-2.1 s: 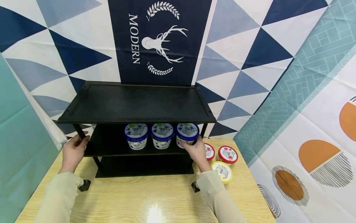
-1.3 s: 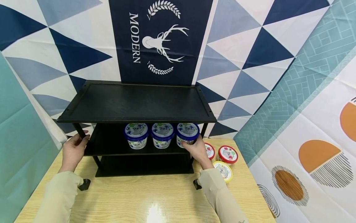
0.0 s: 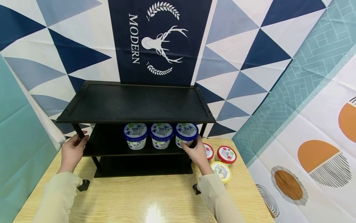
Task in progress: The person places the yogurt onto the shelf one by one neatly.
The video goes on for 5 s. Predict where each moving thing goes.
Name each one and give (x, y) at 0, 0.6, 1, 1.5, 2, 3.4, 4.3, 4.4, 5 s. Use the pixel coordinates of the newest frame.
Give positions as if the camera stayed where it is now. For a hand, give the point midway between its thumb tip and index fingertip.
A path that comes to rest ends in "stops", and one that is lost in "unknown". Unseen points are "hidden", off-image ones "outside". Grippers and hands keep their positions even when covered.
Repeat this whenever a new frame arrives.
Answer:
right hand: (192, 138) (201, 140) (210, 143) (224, 151) (230, 163) (228, 176) (224, 175) stops

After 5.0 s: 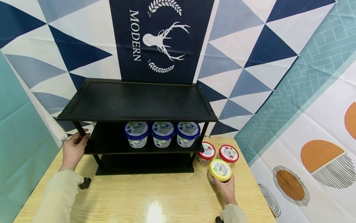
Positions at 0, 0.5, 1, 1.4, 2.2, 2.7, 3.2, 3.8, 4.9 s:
yogurt tub with yellow lid: (220, 172) (220, 171) (220, 171) (221, 170) (226, 160) (228, 155) (228, 149) (231, 140) (236, 128)
right hand: (226, 174) (225, 173) (224, 174) (226, 172) (231, 161) (233, 155) (234, 149) (237, 140) (241, 127)

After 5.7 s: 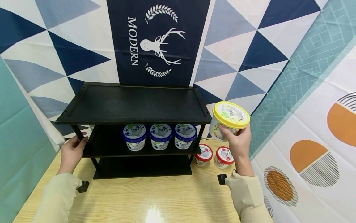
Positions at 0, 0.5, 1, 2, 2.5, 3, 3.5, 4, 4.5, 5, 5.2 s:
yogurt tub with yellow lid: (229, 121) (227, 116) (222, 111) (203, 105) (194, 104) (185, 101) (177, 100) (172, 100) (166, 99) (160, 98) (158, 97)
right hand: (234, 120) (233, 115) (227, 110) (208, 104) (199, 101) (190, 97) (183, 97) (178, 97) (172, 96) (166, 95) (164, 94)

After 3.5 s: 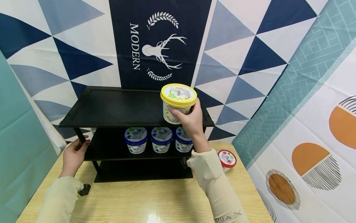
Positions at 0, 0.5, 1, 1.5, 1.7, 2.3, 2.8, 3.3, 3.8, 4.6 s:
yogurt tub with yellow lid: (178, 103) (173, 103) (167, 102) (161, 101) (159, 100) (151, 100) (148, 100) (144, 101) (143, 102) (140, 102)
right hand: (184, 100) (179, 100) (173, 99) (168, 98) (165, 98) (158, 97) (154, 97) (151, 98) (150, 99) (147, 99)

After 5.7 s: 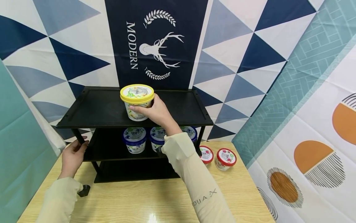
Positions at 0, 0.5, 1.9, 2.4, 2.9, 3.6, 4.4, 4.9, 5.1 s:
right hand: (143, 99) (143, 102) (183, 99) (202, 99) (220, 105) (229, 122) (226, 148) (222, 157) (221, 159)

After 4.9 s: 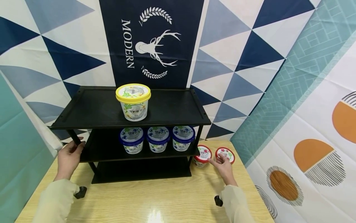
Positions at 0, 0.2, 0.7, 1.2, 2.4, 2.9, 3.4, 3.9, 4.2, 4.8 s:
right hand: (220, 157) (219, 158) (218, 160) (216, 159) (212, 159) (208, 159) stops

